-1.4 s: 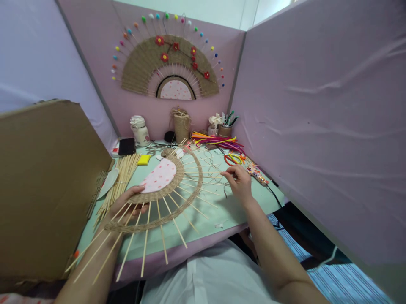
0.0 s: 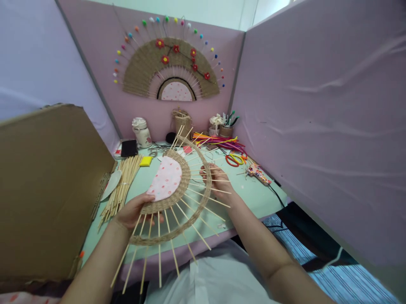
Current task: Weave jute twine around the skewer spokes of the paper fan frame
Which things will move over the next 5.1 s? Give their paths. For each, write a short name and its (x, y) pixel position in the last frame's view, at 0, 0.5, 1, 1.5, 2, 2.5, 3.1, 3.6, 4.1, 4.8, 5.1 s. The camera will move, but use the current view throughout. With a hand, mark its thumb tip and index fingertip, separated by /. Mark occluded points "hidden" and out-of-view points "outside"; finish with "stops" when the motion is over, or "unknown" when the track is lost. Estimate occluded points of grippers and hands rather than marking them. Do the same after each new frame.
paper fan frame with skewer spokes: (179, 194) (172, 195) (168, 201) (169, 202) (174, 202) (179, 201) (177, 202) (170, 203) (177, 210) (185, 219) (185, 219)
jute twine strand: (201, 172) (192, 167) (196, 165) (198, 166) (201, 164) (200, 165) (201, 164) (205, 167) (209, 169) stops
left hand: (157, 199)/(168, 194) (157, 166)/(166, 164) (156, 176)/(164, 174) (157, 179)/(166, 177) (161, 179)/(170, 179) (170, 179)/(172, 176) (170, 180)/(171, 177) (158, 194)/(162, 179) unknown
right hand: (205, 165)/(206, 167) (193, 163)/(195, 160) (197, 162)/(200, 165) (200, 161)/(203, 163) (202, 160)/(203, 161) (201, 160)/(202, 161) (201, 160)/(203, 162) (207, 163)/(208, 163) (210, 167)/(210, 168) (212, 172)/(212, 174) (210, 171)/(211, 173)

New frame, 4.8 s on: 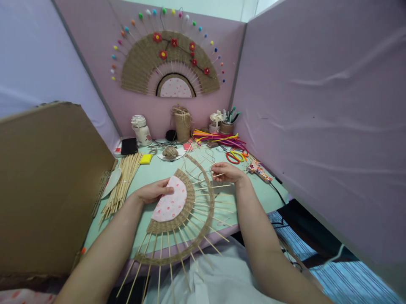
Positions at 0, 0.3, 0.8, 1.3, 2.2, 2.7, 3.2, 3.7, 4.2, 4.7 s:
paper fan frame with skewer spokes: (184, 216) (184, 216) (180, 218) (177, 220) (175, 221) stops
jute twine strand: (211, 171) (210, 170) (199, 169) (197, 169) stops
left hand: (174, 191)/(180, 185) (175, 191)/(180, 185) (179, 173)/(176, 162) (194, 172)/(193, 171) (194, 170)/(195, 171) (191, 170)/(192, 172) stops
right hand: (212, 170)/(212, 171) (209, 169)/(211, 171) (197, 167)/(198, 169) (194, 165)/(196, 170) (195, 165)/(197, 167) (196, 163)/(195, 167) (195, 170)/(197, 167) (195, 167)/(196, 169) (194, 169)/(197, 169) (195, 173)/(196, 173)

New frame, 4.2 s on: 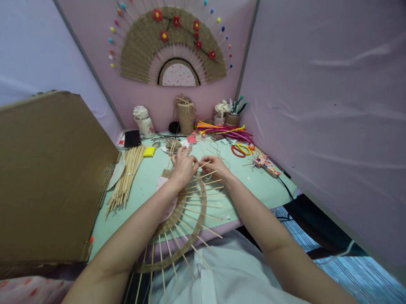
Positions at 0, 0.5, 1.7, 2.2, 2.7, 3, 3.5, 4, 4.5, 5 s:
left hand: (197, 162)/(197, 165) (195, 161)/(195, 163) (198, 158)/(199, 160) (199, 159)/(199, 162) (199, 160)/(199, 162) (198, 159)/(199, 162) (198, 159)/(199, 161) (199, 158)/(200, 161) (198, 159)/(200, 161) (164, 163)/(156, 158)

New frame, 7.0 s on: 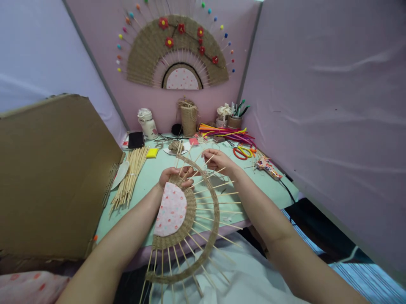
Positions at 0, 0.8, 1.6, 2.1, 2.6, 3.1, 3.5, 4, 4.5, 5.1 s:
jute twine strand: (203, 158) (202, 156) (201, 150) (187, 157) (189, 159) (189, 158) (188, 156) (187, 153) (185, 151) (182, 145)
left hand: (180, 171)/(189, 171) (179, 172)/(189, 171) (180, 173)/(190, 173) (181, 173)/(196, 167) (181, 170)/(195, 163) (183, 168)/(193, 161) (182, 161)/(193, 159) (185, 163)/(191, 160) stops
right hand: (204, 153)/(204, 157) (202, 152)/(203, 154) (200, 147)/(203, 147) (185, 158)/(187, 157) (187, 157)/(190, 160) (187, 159)/(190, 158) (186, 157)/(189, 157) (184, 152)/(189, 152) (184, 150)/(187, 149) (179, 144)/(181, 141)

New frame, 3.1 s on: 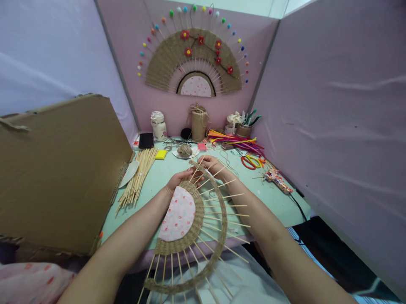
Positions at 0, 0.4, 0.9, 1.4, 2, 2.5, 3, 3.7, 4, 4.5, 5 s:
jute twine strand: (199, 162) (199, 161) (198, 158) (196, 155) (193, 150) (192, 153) (184, 159) (190, 155) (192, 151) (194, 150) (199, 157)
left hand: (193, 172)/(202, 166) (192, 165)/(202, 164) (194, 167)/(200, 164) (194, 168)/(200, 164) (193, 167)/(198, 165) (193, 168)/(198, 165) (189, 163)/(196, 164) (192, 163)/(194, 161) stops
right hand: (197, 164)/(199, 163) (196, 161)/(199, 162) (195, 156)/(199, 157) (195, 154)/(198, 153) (190, 148)/(192, 146) (188, 151)/(191, 152) (180, 161)/(184, 161) (188, 155)/(191, 155) (189, 149)/(192, 149) (193, 147)/(193, 144) (201, 158)/(199, 156)

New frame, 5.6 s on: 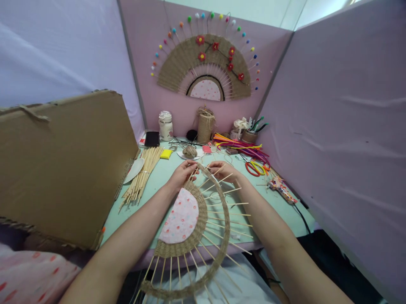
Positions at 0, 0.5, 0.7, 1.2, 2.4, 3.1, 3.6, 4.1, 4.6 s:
paper fan frame with skewer spokes: (200, 230) (198, 232) (198, 233) (197, 234) (194, 233) (192, 235) stops
jute twine strand: (208, 168) (208, 167) (210, 166) (212, 161) (207, 176) (207, 175) (214, 172) (220, 170) (218, 177)
right hand: (210, 171)/(208, 168) (210, 169)/(209, 169) (211, 165)/(212, 167) (213, 158)/(215, 160) (209, 179)/(205, 178) (212, 179)/(206, 177) (218, 172)/(216, 172) (224, 171)/(222, 170) (223, 182)/(220, 181)

